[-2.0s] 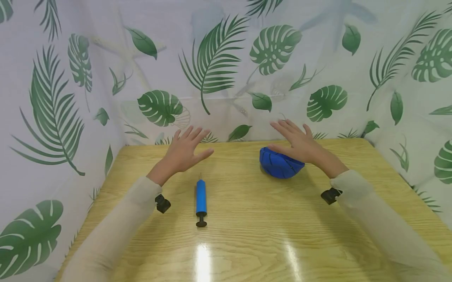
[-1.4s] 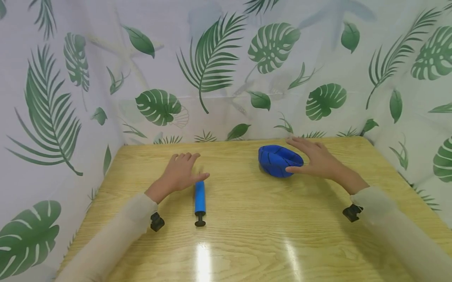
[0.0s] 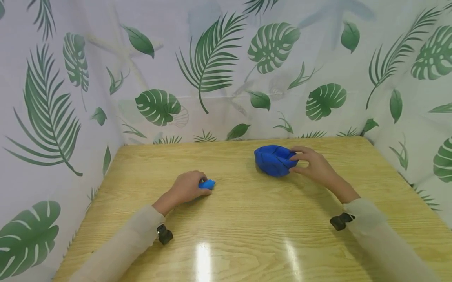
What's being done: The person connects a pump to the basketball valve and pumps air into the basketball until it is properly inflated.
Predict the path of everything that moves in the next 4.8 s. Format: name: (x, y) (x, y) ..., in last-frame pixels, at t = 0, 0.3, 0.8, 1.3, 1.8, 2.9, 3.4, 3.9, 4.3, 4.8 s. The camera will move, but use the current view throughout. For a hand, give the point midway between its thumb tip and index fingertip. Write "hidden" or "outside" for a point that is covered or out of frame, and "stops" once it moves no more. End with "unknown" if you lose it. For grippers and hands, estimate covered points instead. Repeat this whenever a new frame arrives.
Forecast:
blue hand pump with black plunger: (196, 187) (201, 183) (219, 161) (224, 153) (226, 154) (226, 159) (230, 159) (225, 155) (230, 162) (233, 163)
deflated blue basketball: (275, 161) (271, 160) (266, 154) (272, 142) (271, 142) (270, 160) (273, 161) (272, 158) (273, 166) (271, 168)
left hand: (218, 182) (222, 170) (240, 153) (244, 148) (246, 149) (245, 157) (250, 155) (246, 152) (250, 159) (252, 160)
right hand: (291, 164) (285, 160) (273, 148) (276, 144) (276, 141) (268, 149) (272, 147) (272, 147) (266, 155) (261, 156)

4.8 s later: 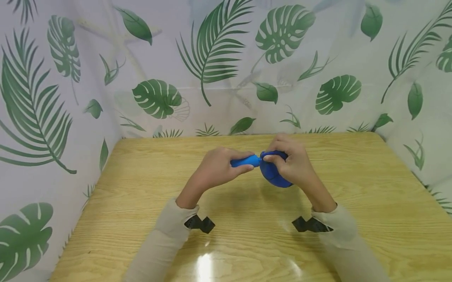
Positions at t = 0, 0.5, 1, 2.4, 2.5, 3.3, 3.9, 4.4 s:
blue hand pump with black plunger: (237, 163) (235, 161) (233, 160) (258, 162) (256, 161) (252, 159) (260, 156) (260, 158)
deflated blue basketball: (279, 168) (275, 167) (275, 168) (300, 171) (298, 170) (295, 171) (300, 169) (300, 169)
left hand: (258, 160) (255, 159) (247, 164) (253, 158) (251, 157) (243, 155) (231, 150) (218, 151)
right hand: (268, 155) (268, 153) (270, 153) (250, 156) (249, 159) (248, 158) (253, 155) (253, 156)

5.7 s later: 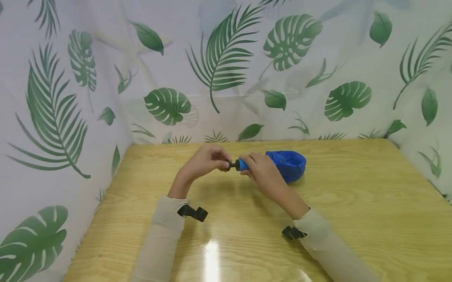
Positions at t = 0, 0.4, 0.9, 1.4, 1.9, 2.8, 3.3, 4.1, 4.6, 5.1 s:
blue hand pump with black plunger: (252, 164) (257, 162) (265, 157) (261, 162) (259, 162) (263, 160) (257, 164) (264, 159) (259, 162) (258, 164)
deflated blue basketball: (287, 165) (289, 164) (295, 163) (293, 165) (292, 165) (295, 165) (291, 166) (296, 165) (292, 166) (291, 166)
left hand: (237, 161) (234, 159) (222, 155) (238, 163) (245, 161) (231, 157) (244, 163) (221, 155) (238, 161) (244, 163)
right hand: (246, 164) (251, 160) (259, 156) (254, 162) (253, 163) (257, 159) (251, 163) (258, 158) (253, 162) (251, 164)

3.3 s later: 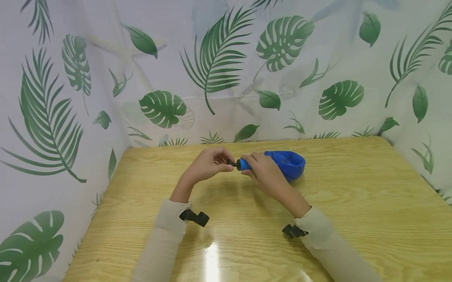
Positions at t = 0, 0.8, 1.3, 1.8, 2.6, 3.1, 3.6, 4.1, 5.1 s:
left hand: (240, 164) (217, 156) (234, 161) (240, 163) (216, 155) (218, 157) (235, 164) (237, 166) (218, 158)

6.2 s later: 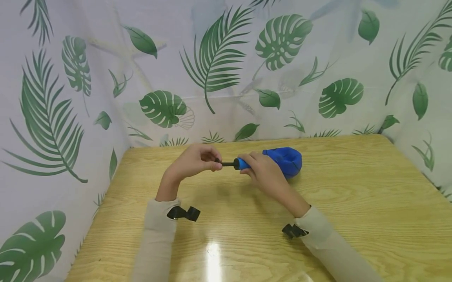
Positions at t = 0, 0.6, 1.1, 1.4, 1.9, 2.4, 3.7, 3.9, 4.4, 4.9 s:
left hand: (228, 163) (215, 158) (236, 165) (237, 166) (225, 161) (219, 161) (217, 163) (212, 162) (235, 169) (229, 166)

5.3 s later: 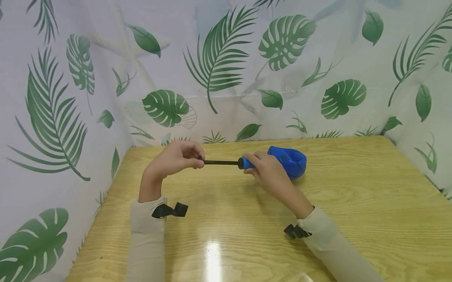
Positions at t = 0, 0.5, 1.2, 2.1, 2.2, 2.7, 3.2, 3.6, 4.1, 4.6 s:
blue hand pump with black plunger: (254, 162) (250, 167) (253, 164) (257, 163) (258, 162) (259, 160) (265, 157) (263, 160) (260, 163) (258, 162)
left hand: (213, 161) (232, 167) (230, 164) (244, 162) (245, 160) (241, 157) (222, 149) (236, 158) (246, 162) (239, 161)
right hand: (248, 163) (244, 168) (248, 164) (251, 163) (252, 162) (253, 160) (259, 155) (256, 158) (253, 163) (251, 162)

